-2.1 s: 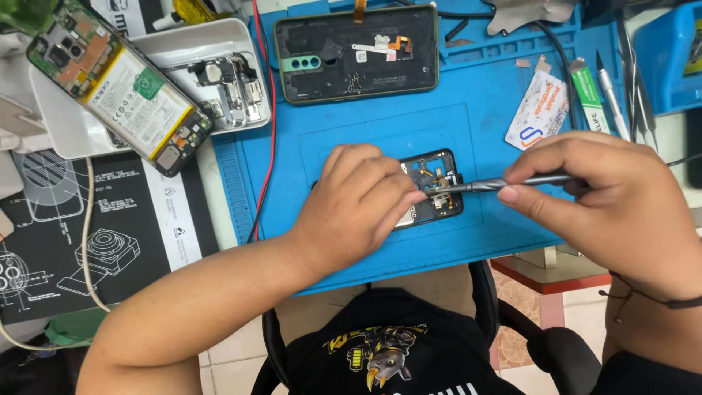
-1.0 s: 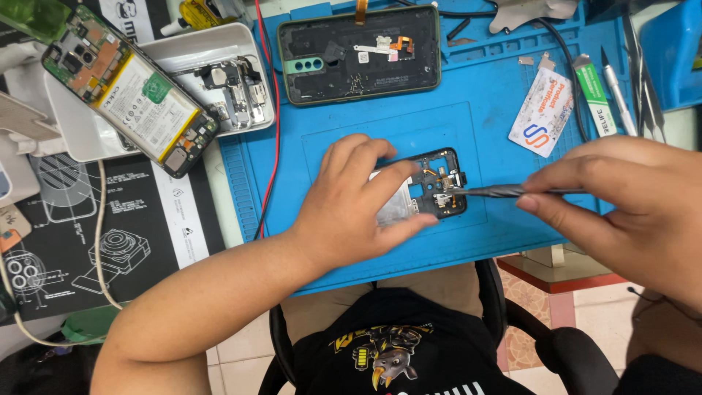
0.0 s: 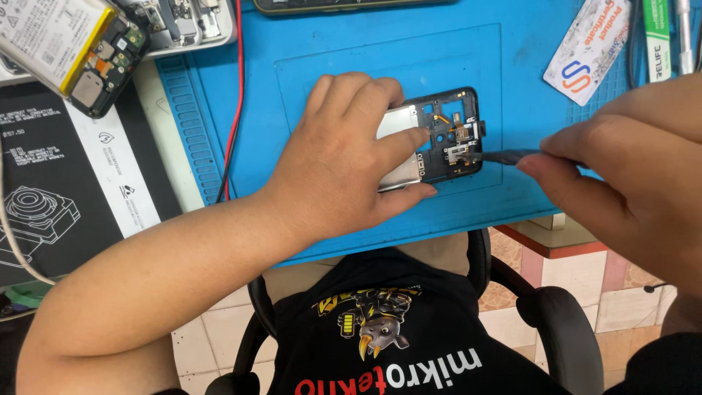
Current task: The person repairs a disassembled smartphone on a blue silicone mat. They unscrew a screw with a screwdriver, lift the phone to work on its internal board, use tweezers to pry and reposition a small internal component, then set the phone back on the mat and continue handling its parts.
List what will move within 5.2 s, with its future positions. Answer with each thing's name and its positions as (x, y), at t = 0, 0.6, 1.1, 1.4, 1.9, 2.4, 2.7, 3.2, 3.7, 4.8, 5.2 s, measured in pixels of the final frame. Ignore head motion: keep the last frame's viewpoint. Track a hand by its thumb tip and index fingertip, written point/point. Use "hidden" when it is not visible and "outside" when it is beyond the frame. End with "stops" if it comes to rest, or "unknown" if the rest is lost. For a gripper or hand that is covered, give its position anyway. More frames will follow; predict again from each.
black disassembled phone frame: (400, 143) (406, 142) (402, 145) (400, 141) (400, 143) (405, 145) (407, 144) (416, 143) (417, 142) (412, 142) (411, 140)
gray precision screwdriver: (526, 158) (515, 159) hidden hidden hidden (531, 173) (573, 149) (542, 149) (535, 154) (563, 75) (563, 75)
left hand: (419, 195)/(421, 134) (426, 192)/(429, 131) (423, 191)/(424, 136) (421, 189)/(423, 136) (421, 191)/(423, 136) (423, 195)/(427, 137) (425, 197)/(428, 139) (437, 164)/(433, 148) (448, 176)/(455, 140) (434, 208)/(463, 94) (437, 205)/(471, 103)
right hand: (534, 169)/(555, 150) (522, 172)/(548, 159) (525, 212)/(508, 184) (518, 210)/(495, 174) (496, 205)/(501, 161) (511, 196)/(509, 155) (569, 163)/(582, 133) (542, 163)/(556, 136) (527, 168)/(544, 141) (488, 169)/(508, 147) (472, 168)/(500, 145)

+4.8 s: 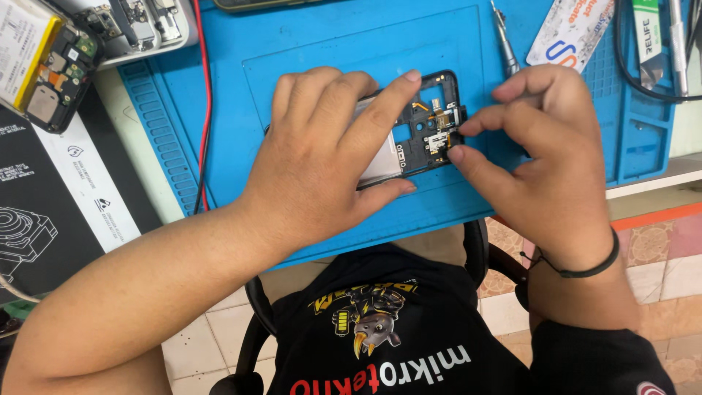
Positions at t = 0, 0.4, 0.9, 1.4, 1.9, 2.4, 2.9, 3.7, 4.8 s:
black disassembled phone frame: (373, 132) (370, 130) (366, 130) (368, 132) (370, 132) (377, 130) (377, 130) (385, 124) (379, 231)
left hand: (403, 197)/(415, 79) (405, 193)/(422, 88) (403, 194)/(420, 83) (405, 190)/(417, 73) (405, 194)/(418, 67) (412, 202)/(416, 51) (411, 201)/(420, 51) (416, 190)/(428, 49) (370, 229)/(335, 150)
right hand: (455, 154)/(471, 130) (440, 154)/(463, 129) (440, 151)/(463, 133) (461, 159)/(440, 141) (466, 161)/(440, 142) (460, 153)/(436, 139) (462, 161)/(440, 146) (493, 153)/(482, 115) (418, 225)/(436, 119)

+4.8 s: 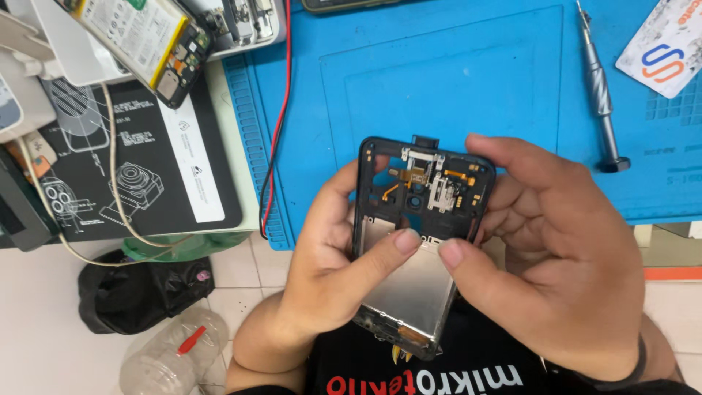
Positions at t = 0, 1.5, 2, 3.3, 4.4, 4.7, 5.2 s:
black disassembled phone frame: (414, 246) (403, 224) (398, 224) (372, 197) (404, 194) (400, 197) (395, 198)
curved tweezers with black grip: hidden hidden hidden hidden (514, 182) (465, 185) (457, 180)
left hand: (406, 242)/(385, 162) (398, 215)/(382, 146) (396, 214)/(377, 145) (374, 179)/(348, 129) (417, 184)/(376, 124) (413, 191)/(366, 128) (409, 194)/(362, 132)
right hand: (453, 246)/(485, 143) (426, 195)/(461, 119) (421, 190)/(457, 116) outside (499, 189)/(514, 146) (454, 183)/(462, 157) (446, 187)/(451, 161)

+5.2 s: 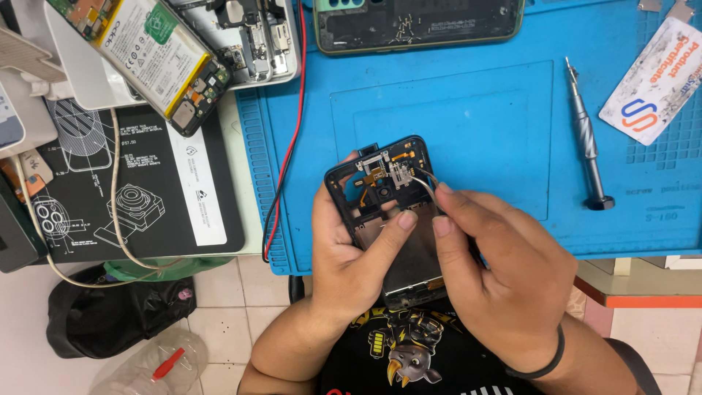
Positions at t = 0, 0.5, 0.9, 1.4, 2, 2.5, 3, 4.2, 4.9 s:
black disassembled phone frame: (392, 224) (389, 226) (390, 222) (391, 223) (395, 221) (396, 222) (393, 223) (398, 235) (399, 239)
curved tweezers with black grip: (452, 208) (460, 215) (452, 181) (456, 180) (448, 166) (450, 164) (439, 170) (438, 182) (443, 182)
left hand: (404, 220)/(361, 160) (400, 222)/(359, 159) (401, 215)/(359, 157) (400, 213)/(358, 156) (404, 212)/(360, 159) (406, 212)/(365, 157) (392, 192)/(375, 161) (396, 203)/(387, 173) (397, 204)/(388, 174)
right hand: (441, 215)/(447, 191) (433, 213)/(448, 179) (442, 185)/(450, 172) (444, 179)/(455, 170) (435, 166)/(451, 160) (439, 164)/(453, 163) (430, 173)/(444, 173) (435, 185)/(448, 182) (444, 189)/(457, 183)

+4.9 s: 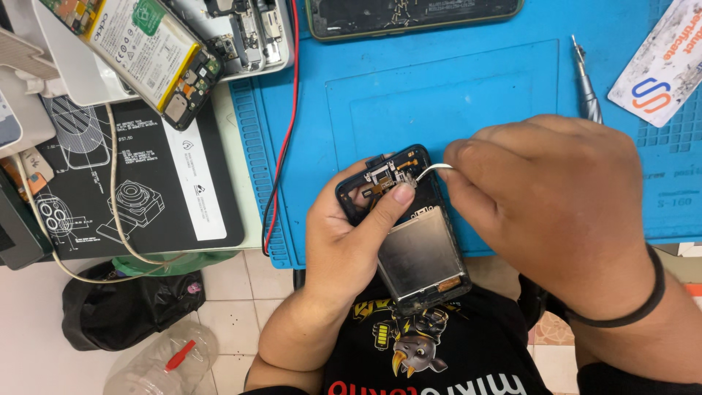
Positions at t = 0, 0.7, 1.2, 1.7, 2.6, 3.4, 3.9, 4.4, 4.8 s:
curved tweezers with black grip: (450, 168) (448, 171) (462, 170) (479, 168) (455, 163) (434, 158) stops
left hand: (403, 192)/(393, 162) (404, 194)/(394, 164) (403, 195)/(391, 162) (402, 190)/(378, 146) (405, 190)/(383, 151) (404, 189)/(379, 158) stops
right hand: (450, 175)/(464, 168) (453, 175)/(467, 172) (459, 174)/(470, 171) (465, 164)/(474, 150) (451, 160)/(456, 155) (438, 162)/(442, 158) (439, 157)/(447, 164) (427, 157)/(442, 162) (426, 156)/(445, 162)

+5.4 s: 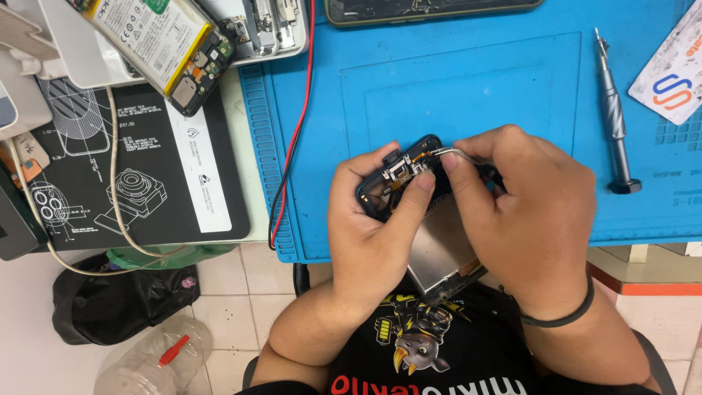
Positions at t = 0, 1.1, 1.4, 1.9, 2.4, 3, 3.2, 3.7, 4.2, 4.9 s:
black disassembled phone frame: (423, 219) (428, 222) (426, 227) (425, 233) (430, 236) (426, 234) (425, 237) (425, 241) (425, 236) (417, 225)
curved tweezers with black grip: (480, 166) (500, 186) (511, 195) (528, 204) (534, 200) (503, 191) (504, 228) (500, 234) (507, 227) (519, 180)
left hand: (426, 182)/(397, 153) (441, 200)/(410, 165) (444, 209)/(412, 174) (437, 218)/(407, 181) (445, 223)/(417, 187) (416, 206)/(381, 154) (416, 214)/(372, 156) (419, 218)/(376, 166) (414, 212)/(373, 152) (433, 187)/(406, 113)
right hand: (448, 154)/(467, 154) (460, 183)/(465, 158) (462, 187)/(470, 165) (470, 191)/(490, 157) (472, 184)/(488, 172) (492, 204)/(504, 143) (473, 225)/(496, 190) (467, 227)/(490, 198) (475, 225)/(504, 194) (498, 186)/(510, 155)

